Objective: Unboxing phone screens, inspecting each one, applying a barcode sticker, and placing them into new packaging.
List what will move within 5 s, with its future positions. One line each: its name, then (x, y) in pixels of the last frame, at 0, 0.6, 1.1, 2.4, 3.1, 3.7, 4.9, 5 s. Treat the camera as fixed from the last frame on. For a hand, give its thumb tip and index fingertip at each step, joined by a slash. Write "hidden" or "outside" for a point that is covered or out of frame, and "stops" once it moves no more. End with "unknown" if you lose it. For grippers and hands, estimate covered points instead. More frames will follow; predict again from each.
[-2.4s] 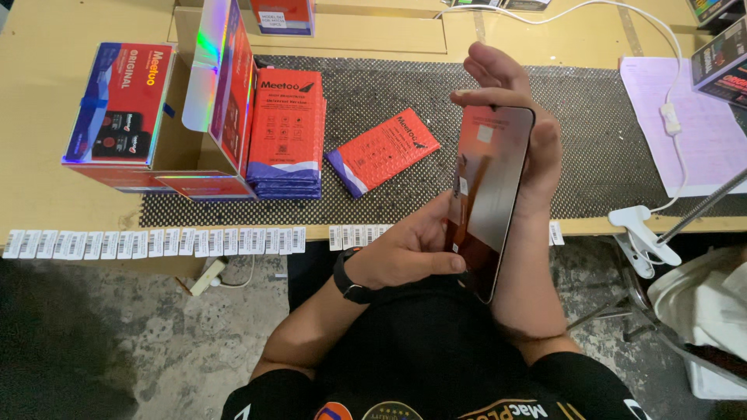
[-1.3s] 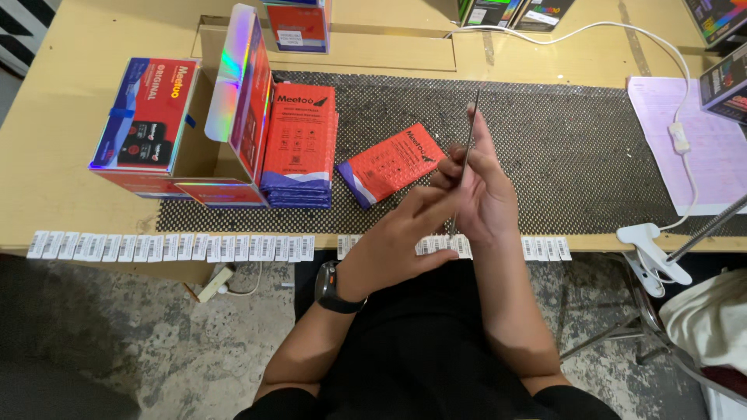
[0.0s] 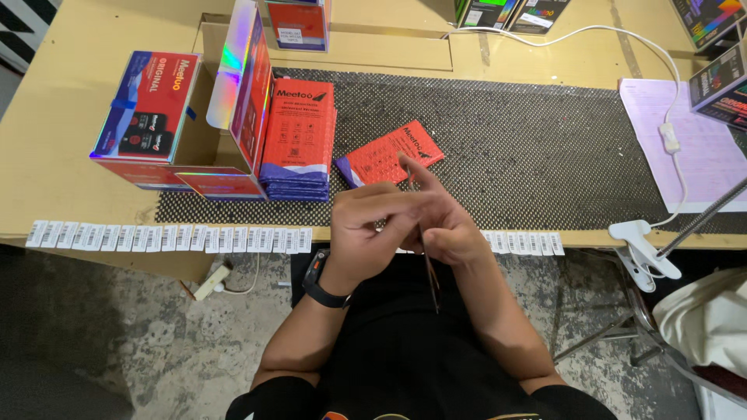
phone screen with orange flex cable: (424, 239) (438, 173) (466, 163) (433, 115) (448, 172) (436, 178) stops
left hand: (419, 208)/(428, 199) (430, 206)/(436, 190) (417, 196)/(426, 195) (411, 188)/(406, 177) (370, 204)/(372, 180) (357, 211)/(349, 172) (358, 203)/(348, 164) (358, 203)/(348, 165)
right hand: (429, 244)/(408, 164) (440, 171)/(436, 115) (495, 143)/(470, 109) (460, 264)/(462, 256) (511, 256)/(510, 249) (502, 262)/(502, 255) (509, 263)/(513, 259) (510, 260)/(515, 255)

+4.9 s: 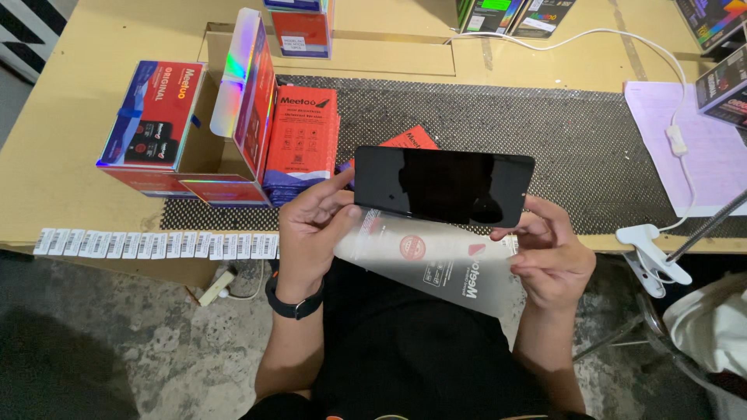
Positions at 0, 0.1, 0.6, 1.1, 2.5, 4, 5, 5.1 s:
phone screen with orange flex cable: (442, 186) (442, 186) (443, 190) (447, 218) (451, 196) (445, 140) (426, 127) (438, 133)
left hand: (358, 209)/(348, 171) (358, 209)/(348, 171) (367, 208)/(357, 163) (371, 225)/(388, 186) (380, 170)/(382, 178) (409, 193)/(397, 178) (416, 195)/(394, 179) (426, 200)/(402, 185)
right hand: (511, 270)/(516, 266) (513, 266)/(517, 261) (534, 222)/(539, 208) (532, 246)/(533, 243) (552, 182)/(551, 180) (444, 270)/(435, 203) (427, 192)/(429, 167) (436, 190)/(439, 169)

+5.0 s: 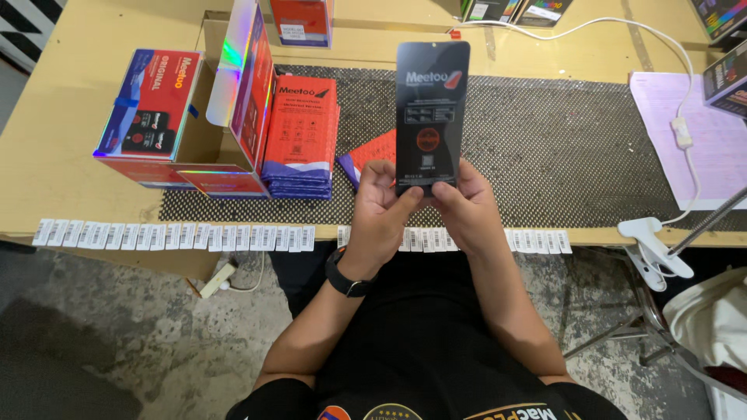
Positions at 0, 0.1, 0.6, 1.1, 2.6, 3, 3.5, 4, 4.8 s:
phone screen with orange flex cable: (431, 119) (443, 125) (470, 149) (461, 152) (425, 175) (427, 178) (450, 200) (446, 185) (452, 203)
white barcode sticker: (564, 241) (564, 241) (564, 241) (564, 241) (564, 241) (573, 236) (462, 210) (455, 190) (449, 202)
left hand: (420, 188)/(398, 172) (430, 193)/(405, 177) (446, 214)/(426, 196) (442, 200)/(417, 148) (418, 255)/(450, 191) (421, 256)/(451, 191) (420, 268)/(450, 227) (430, 251)/(461, 219) (433, 280)/(467, 233)
right hand: (431, 185)/(433, 160) (440, 183)/(443, 162) (482, 165)/(464, 153) (454, 180)/(455, 156) (594, 274)/(573, 249) (595, 269)/(577, 256) (450, 221)/(469, 205) (443, 186)/(468, 189) (471, 194)/(548, 127)

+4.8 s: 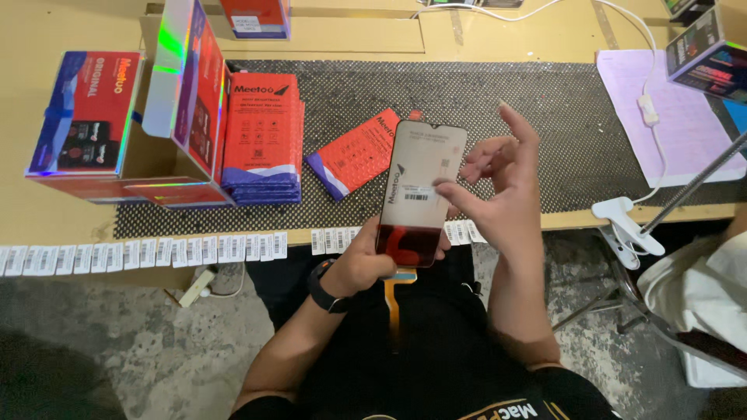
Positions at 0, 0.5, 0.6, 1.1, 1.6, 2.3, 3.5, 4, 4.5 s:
phone screen with orange flex cable: (420, 194) (361, 158) (366, 158) (428, 158) (459, 155) (479, 148) (501, 156) (500, 151) (485, 154)
red Meetoo bubble pouch: (356, 154) (356, 154) (356, 154) (356, 154) (357, 144) (371, 172) (418, 185) (423, 180) (430, 174)
white barcode sticker: (417, 194) (361, 156) (367, 158) hidden hidden hidden hidden hidden hidden
left hand: (407, 275)/(437, 224) (368, 225)/(387, 172) (381, 229)/(392, 173) (403, 223)/(404, 151) (374, 175)/(375, 139) (400, 200)/(374, 155) (420, 228)/(403, 148) (429, 224)/(404, 148) (432, 221)/(402, 143)
right hand: (439, 183)/(513, 109) (404, 251)/(414, 170) (405, 246)/(413, 171) (423, 210)/(418, 156) (450, 186)/(459, 158) (468, 181)/(478, 158) (482, 187)/(487, 168) (489, 191)/(500, 160) (477, 195)/(492, 152)

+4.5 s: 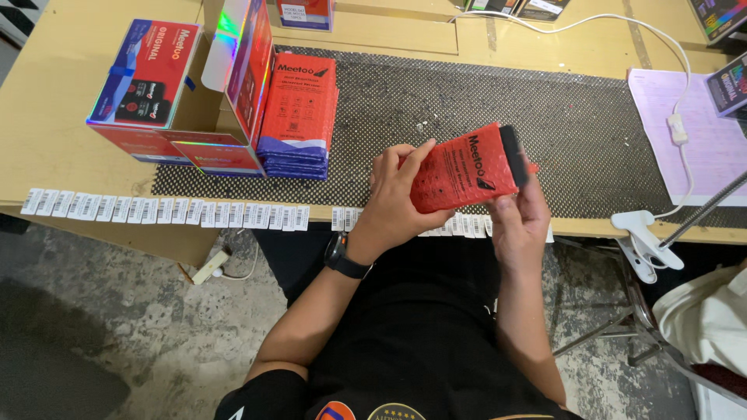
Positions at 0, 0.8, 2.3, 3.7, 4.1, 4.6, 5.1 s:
red Meetoo bubble pouch: (455, 173) (476, 146) (544, 141) stops
red Meetoo bubble pouch: (298, 104) (298, 104) (348, 144) (411, 147) (410, 169) stops
phone screen with orange flex cable: hidden hidden hidden (555, 182) (518, 185) (462, 192) (415, 55)
left hand: (454, 216)/(433, 139) (444, 200)/(425, 145) (315, 166)/(317, 160) (398, 196)/(378, 152) (391, 198)/(393, 169) (415, 208)/(451, 187) (400, 160)/(419, 82)
right hand: (500, 196)/(518, 156) (465, 197)/(478, 162) (527, 175)/(544, 153) (585, 204)/(571, 191) (553, 202)/(539, 201) (487, 163)/(487, 171) (449, 132)/(439, 181)

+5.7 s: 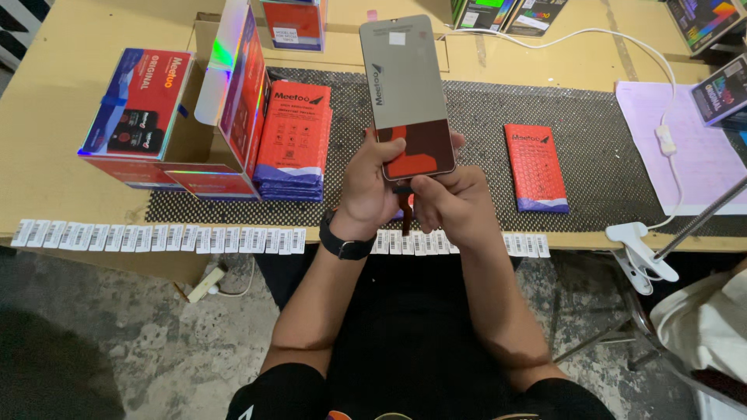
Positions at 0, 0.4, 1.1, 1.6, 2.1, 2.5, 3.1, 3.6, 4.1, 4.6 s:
phone screen with orange flex cable: (406, 98) (407, 101) (379, 91) (379, 93) (404, 107) (415, 110) (411, 107) (438, 118) (465, 172) (495, 189)
left hand: (413, 147)/(418, 109) (415, 152)/(422, 116) (385, 134)/(393, 105) (386, 130)/(392, 102) (408, 150)/(412, 123) (410, 153)/(425, 119) (423, 147)/(406, 106) (432, 178)/(431, 115) (443, 241)/(473, 175) (455, 249)/(473, 196)
right hand: (414, 182)/(424, 216) (429, 182)/(425, 212) (391, 227)/(388, 223) (400, 271)/(401, 243) (402, 258)/(403, 236) (419, 248)/(418, 228) (401, 186)/(462, 108) (438, 213)/(450, 180) (481, 169)/(464, 149) (562, 147)/(493, 94)

